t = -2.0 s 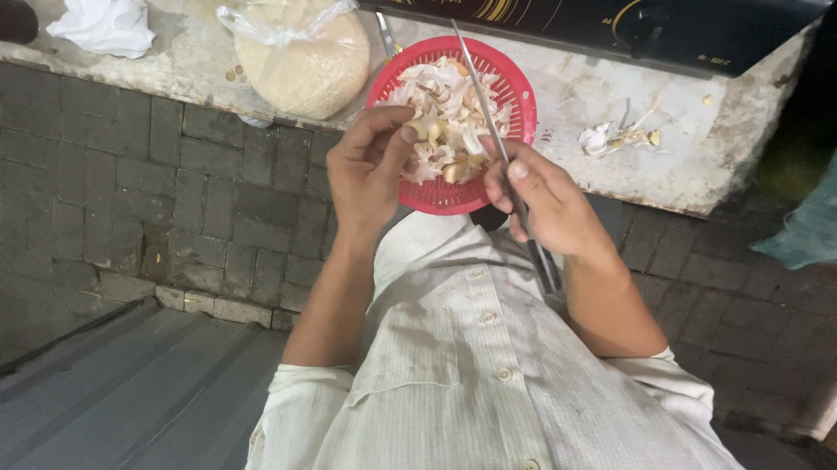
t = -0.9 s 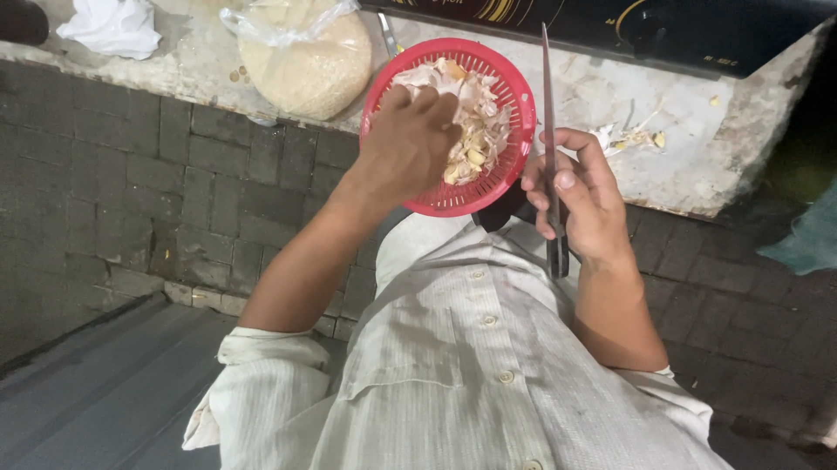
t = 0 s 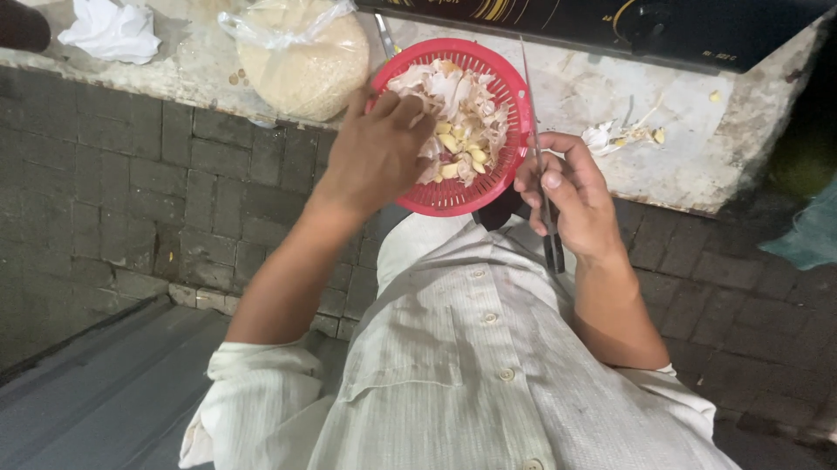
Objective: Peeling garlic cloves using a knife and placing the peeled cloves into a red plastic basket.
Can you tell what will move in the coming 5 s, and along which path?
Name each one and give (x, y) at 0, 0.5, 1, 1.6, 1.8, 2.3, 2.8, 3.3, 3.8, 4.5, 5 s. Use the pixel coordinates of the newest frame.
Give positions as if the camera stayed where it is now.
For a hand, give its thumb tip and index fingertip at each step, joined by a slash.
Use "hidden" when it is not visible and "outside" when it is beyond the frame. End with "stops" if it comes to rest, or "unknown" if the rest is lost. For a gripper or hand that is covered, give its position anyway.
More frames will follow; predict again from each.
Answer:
kitchen knife with black handle: (539, 157) (540, 172) (530, 169) (530, 170) (530, 167) (528, 172) (526, 172) (507, 149) (536, 130) (509, 138) (479, 164)
garlic clove: hidden hidden hidden hidden hidden hidden hidden (468, 155) (498, 147) hidden hidden
bunch of papery garlic skins: (447, 97) (454, 96) (449, 98) (461, 105) (464, 109) (452, 109) (452, 108) (426, 106) stops
left hand: (430, 158)/(430, 122) (399, 116)/(418, 125) (415, 145)/(415, 121) (427, 93)/(427, 107) (439, 112)/(452, 115) (421, 133)/(406, 134) (427, 137)/(419, 140) (470, 171)/(466, 168) (419, 149)/(416, 157) (458, 154)/(453, 141) (458, 155)/(455, 145)
right hand: (544, 175)/(539, 145) (544, 176)/(534, 148) (540, 182)/(531, 151) (534, 182)/(526, 154) (534, 181)/(528, 155) (535, 186)/(526, 160) (532, 183)/(520, 159) (479, 186)/(478, 152) (504, 150)/(506, 141) (520, 157)/(483, 126) (489, 176)/(466, 138)

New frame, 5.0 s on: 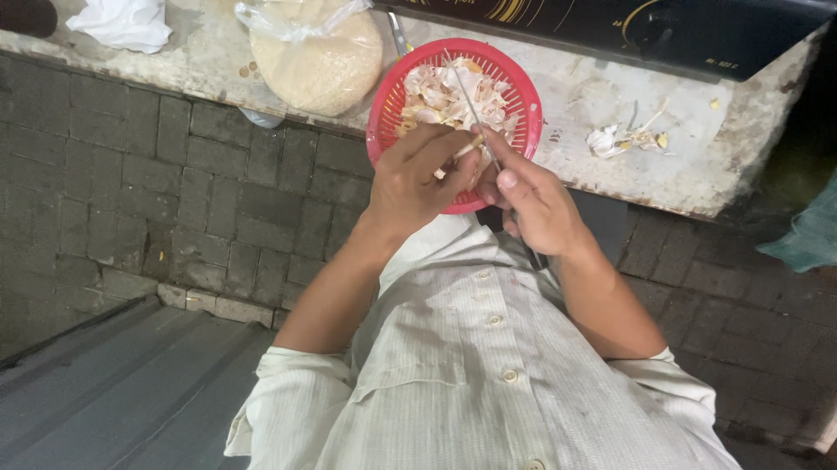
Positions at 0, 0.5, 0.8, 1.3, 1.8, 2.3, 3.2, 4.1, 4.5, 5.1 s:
kitchen knife with black handle: (494, 159) (501, 153) (500, 147) (498, 141) (521, 139) (483, 162) (465, 171) (470, 176) (488, 169) (463, 170)
garlic clove: (468, 148) (479, 135) (474, 132) (465, 133) (435, 125) (441, 128) (440, 142) (441, 148) (430, 156) (444, 136)
left hand: (476, 149)/(474, 138) (470, 152)/(481, 145) (478, 140)/(475, 119) (484, 137)/(465, 119) (423, 125)/(433, 96) (427, 133)/(423, 111) (446, 150)/(432, 130) (448, 160)/(428, 139) (423, 152)/(421, 129) (442, 150)/(424, 137)
right hand: (505, 171)/(481, 135) (511, 161)/(482, 123) (512, 158)/(489, 119) (513, 154)/(474, 155) (532, 147)/(507, 114) (494, 174)/(495, 160) (479, 176)/(452, 126) (495, 186)/(468, 153) (504, 167)/(464, 139) (476, 188)/(465, 129)

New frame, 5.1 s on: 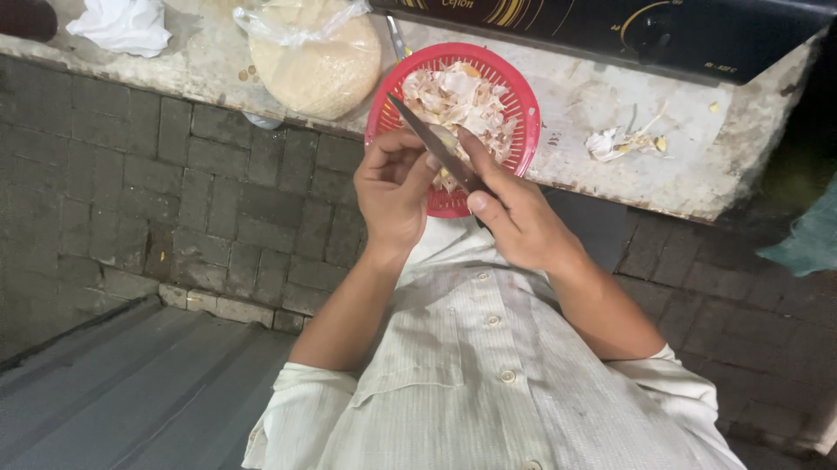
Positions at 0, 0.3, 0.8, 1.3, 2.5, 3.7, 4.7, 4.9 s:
kitchen knife with black handle: (460, 175) (458, 170) (468, 173) (461, 175) (482, 172) (492, 165) (503, 171) (502, 171)
left hand: (440, 156)/(422, 142) (437, 156)/(419, 144) (439, 153)/(424, 140) (436, 161)/(424, 146) (431, 148)/(422, 130) (420, 119)/(447, 120) (418, 99)/(418, 97) (432, 107)/(393, 125)
right hand: (474, 193)/(463, 135) (470, 186)/(455, 136) (491, 189)/(470, 134) (480, 190)/(457, 152) (493, 172)/(460, 145) (498, 174)/(489, 143) (510, 187)/(499, 156) (510, 190)/(497, 157)

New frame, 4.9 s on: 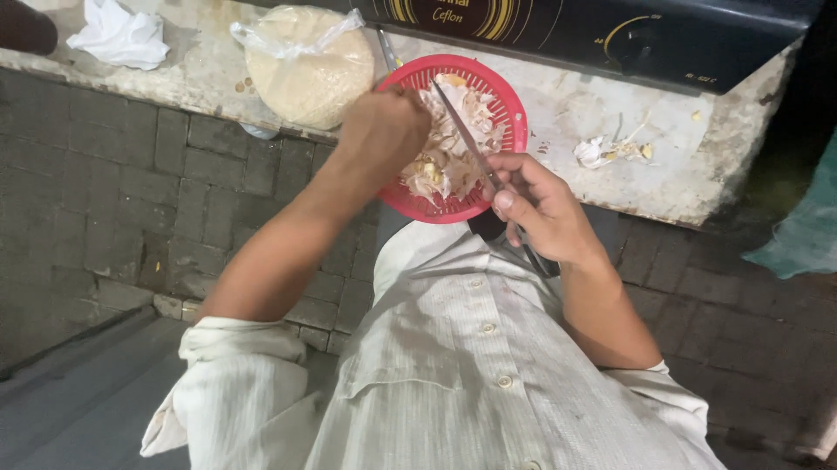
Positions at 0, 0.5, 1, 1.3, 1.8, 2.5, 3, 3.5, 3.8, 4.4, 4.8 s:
kitchen knife with black handle: (492, 178) (499, 171) (502, 167) (505, 166) (505, 166) (506, 162) (512, 163) (517, 163) stops
bunch of papery garlic skins: (456, 117) (448, 123) (454, 118) (456, 117) (449, 118) (410, 99) (412, 104) (424, 108) (433, 103) (430, 136) (415, 139)
left hand: (424, 117)/(386, 134) (391, 164)/(400, 166) (426, 145)/(430, 138) (420, 133)/(424, 134) (394, 119)/(412, 133) (371, 129)/(371, 127) (412, 123)/(386, 140) (413, 153)/(403, 118) (426, 133)/(425, 82) (428, 131)/(456, 136) (397, 138)/(415, 132)
right hand: (499, 196)/(487, 164) (508, 192)/(495, 159) (514, 191)/(501, 160) (516, 192)/(504, 161) (511, 190)/(503, 159) (514, 186)/(506, 156) (519, 185)/(509, 156) (523, 183)/(507, 157) stops

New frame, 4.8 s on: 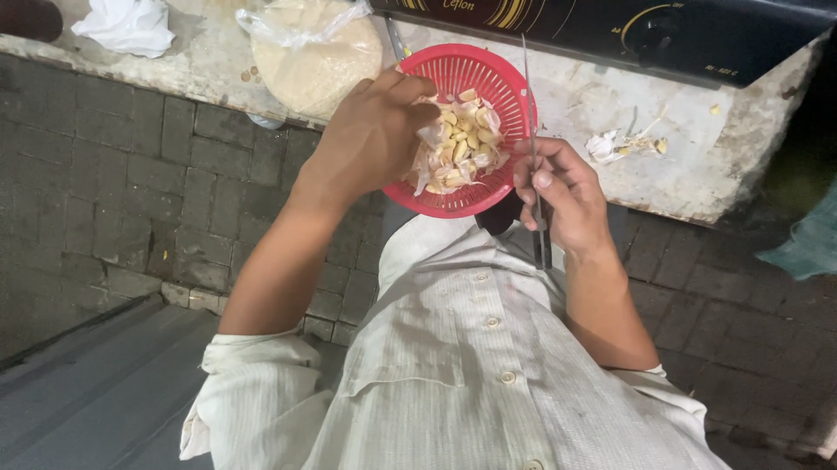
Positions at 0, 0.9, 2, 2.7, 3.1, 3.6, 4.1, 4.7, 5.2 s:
bunch of papery garlic skins: (424, 133) hidden hidden (397, 105) stops
left hand: (405, 131)/(423, 125) (468, 125)/(463, 136) (430, 131)/(440, 133) (432, 154)/(429, 155) (458, 150)/(470, 143) (490, 168)/(472, 155) (464, 149)/(471, 135) (440, 142)/(453, 144) (436, 159)/(429, 158)

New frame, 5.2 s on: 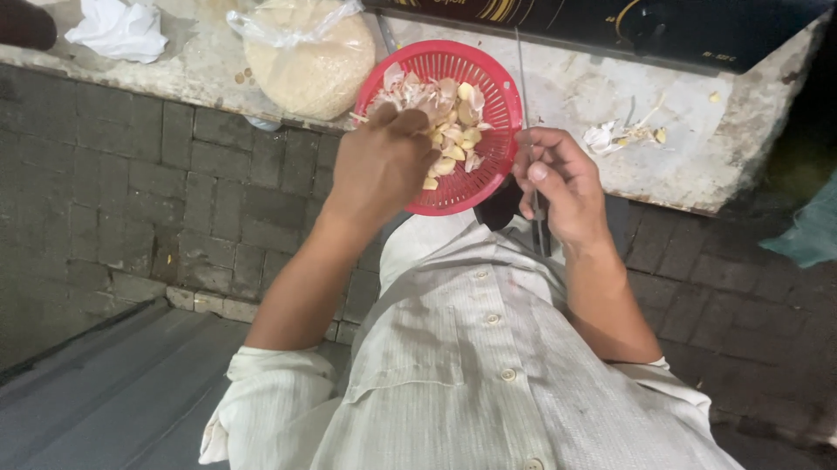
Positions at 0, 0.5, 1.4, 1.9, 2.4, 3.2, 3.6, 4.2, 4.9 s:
kitchen knife with black handle: (530, 146) (529, 147) (506, 156) (497, 161) (490, 160) (496, 152) (497, 152) (489, 149) (504, 143)
garlic clove: hidden hidden (472, 134) (475, 140) (469, 139) (473, 138) (470, 137) (460, 125) (426, 118)
left hand: (434, 153)/(427, 152) (458, 124)/(457, 134) (477, 143)/(467, 123) (474, 148)/(467, 135) (472, 144)/(462, 137) (472, 149)/(482, 136) (461, 130)/(465, 120) (461, 133)/(458, 112) (411, 122)/(413, 97)
right hand: (534, 167)/(522, 138) (529, 167)/(520, 139) (516, 177)/(505, 126) (506, 181)/(490, 133) (502, 180)/(488, 135) (507, 166)/(483, 126) (510, 164)/(477, 142) (498, 166)/(483, 124) (511, 154)/(490, 121)

